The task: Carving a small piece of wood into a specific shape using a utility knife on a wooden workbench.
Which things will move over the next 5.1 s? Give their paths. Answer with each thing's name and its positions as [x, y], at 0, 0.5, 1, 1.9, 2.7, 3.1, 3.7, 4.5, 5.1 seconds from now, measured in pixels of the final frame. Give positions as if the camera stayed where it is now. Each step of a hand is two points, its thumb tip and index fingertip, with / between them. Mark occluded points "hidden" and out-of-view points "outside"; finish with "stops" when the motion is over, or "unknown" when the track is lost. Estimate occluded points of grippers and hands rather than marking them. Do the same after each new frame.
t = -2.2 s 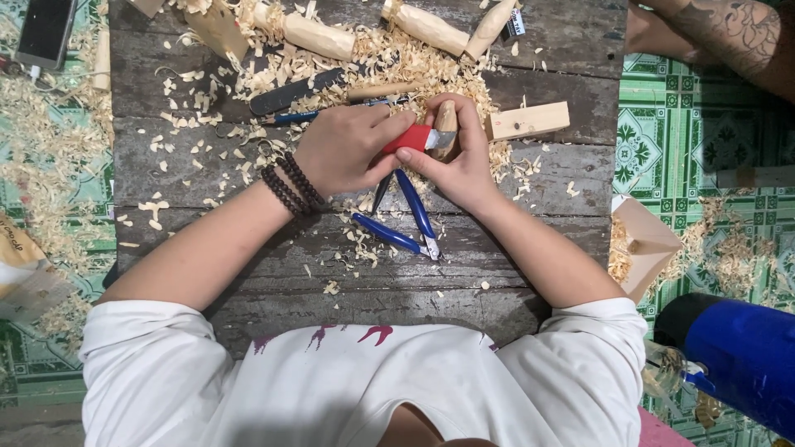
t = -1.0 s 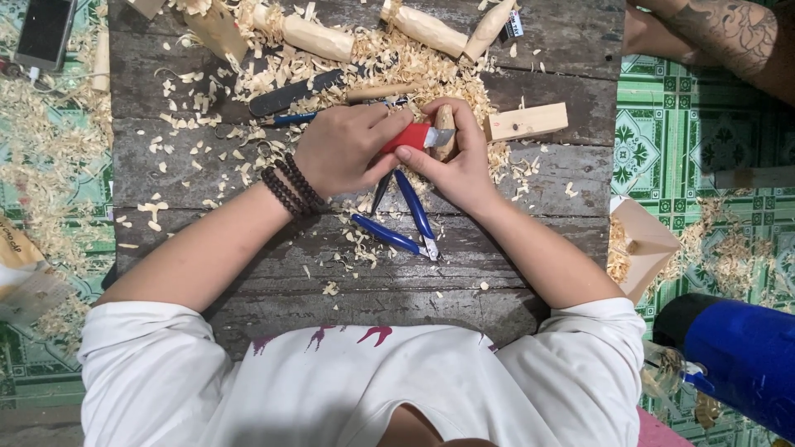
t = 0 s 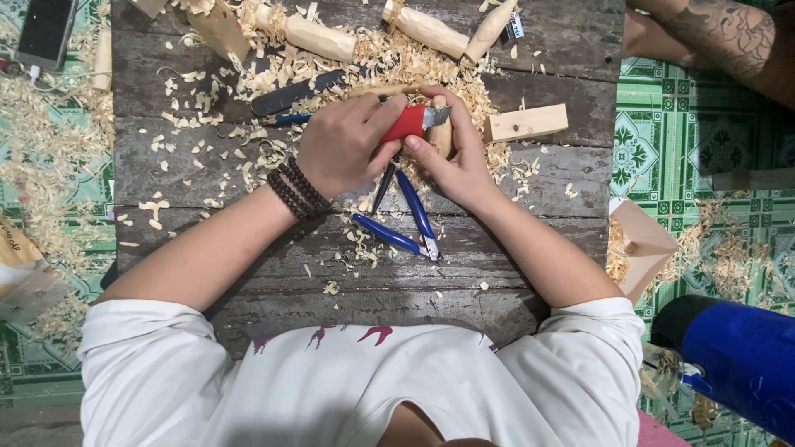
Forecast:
left hand: [401, 138]/[410, 98] [402, 144]/[411, 103] [402, 144]/[407, 106] [406, 146]/[412, 106] [401, 141]/[410, 103] [408, 146]/[412, 110] [404, 140]/[407, 103] [408, 152]/[410, 114] [404, 148]/[410, 112]
right hand: [406, 135]/[422, 84] [399, 139]/[418, 111] [401, 137]/[425, 112] [393, 150]/[427, 110] [399, 138]/[427, 120] [396, 147]/[431, 106] [404, 136]/[423, 107] [405, 153]/[434, 97] [400, 149]/[425, 101]

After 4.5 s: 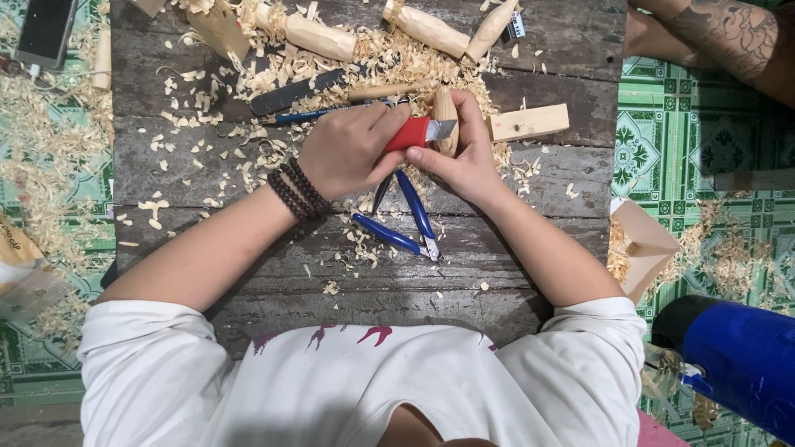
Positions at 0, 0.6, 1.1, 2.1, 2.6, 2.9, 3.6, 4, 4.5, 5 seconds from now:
right hand: [405, 153]/[434, 97] [400, 149]/[425, 101] [404, 143]/[427, 111] [405, 142]/[431, 107] [408, 142]/[432, 106] [400, 147]/[432, 99] [398, 149]/[432, 97] [401, 144]/[425, 111] [400, 146]/[426, 111] [400, 149]/[430, 97]

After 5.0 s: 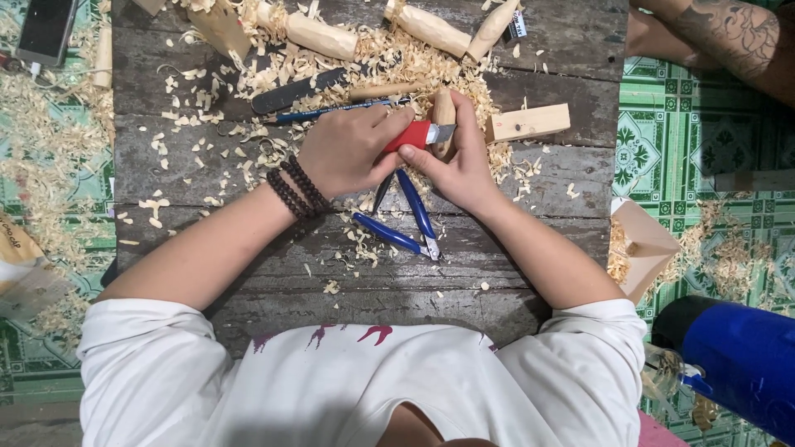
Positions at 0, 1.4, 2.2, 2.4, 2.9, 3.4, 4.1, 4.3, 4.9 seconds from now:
right hand: [400, 149]/[431, 97] [395, 146]/[429, 101] [396, 145]/[425, 115] [396, 147]/[433, 104] [395, 145]/[422, 113] [398, 140]/[423, 113] [398, 146]/[434, 100] [396, 146]/[433, 86] [393, 151]/[421, 107]

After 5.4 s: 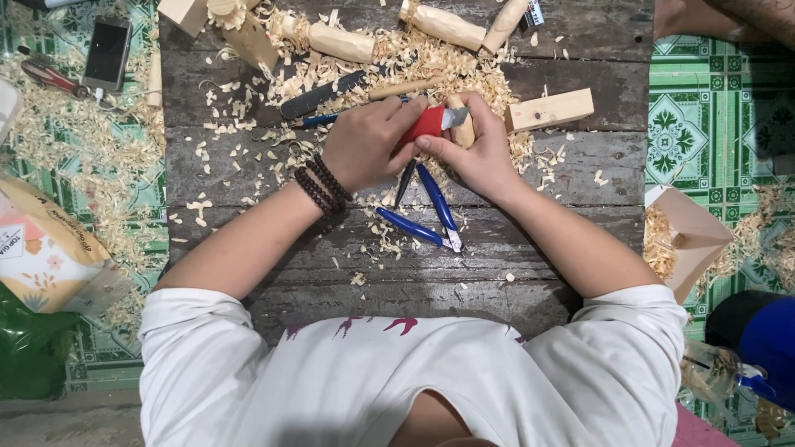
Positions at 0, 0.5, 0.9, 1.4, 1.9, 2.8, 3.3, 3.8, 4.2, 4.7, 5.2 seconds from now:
right hand: [409, 143]/[434, 109] [413, 141]/[436, 110] [410, 147]/[434, 105] [408, 147]/[437, 96] [408, 149]/[432, 105] [408, 149]/[437, 92] [410, 146]/[439, 91] [411, 147]/[441, 88] [408, 145]/[431, 100] [407, 142]/[430, 97] [408, 140]/[434, 87]

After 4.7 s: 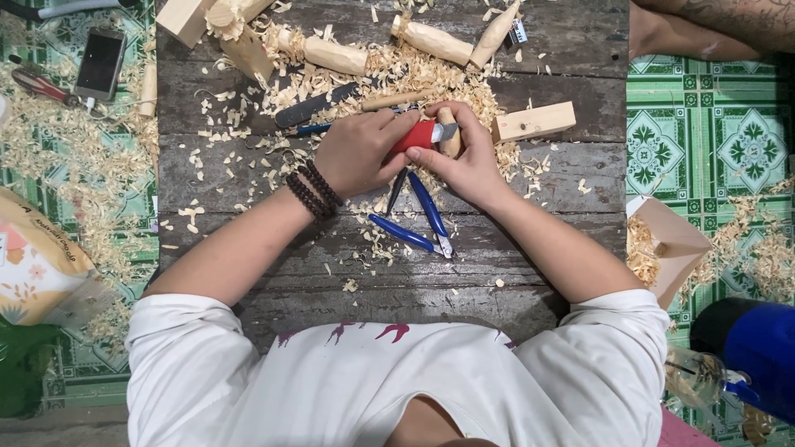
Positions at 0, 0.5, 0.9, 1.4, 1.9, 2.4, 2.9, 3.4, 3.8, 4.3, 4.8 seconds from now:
right hand: [400, 151]/[421, 110] [401, 149]/[425, 100] [401, 149]/[426, 105] [403, 149]/[422, 114] [408, 152]/[428, 121] [405, 152]/[434, 105] [406, 155]/[439, 101] [404, 153]/[428, 117] [406, 155]/[434, 107] [404, 158]/[428, 113] [402, 153]/[431, 107]

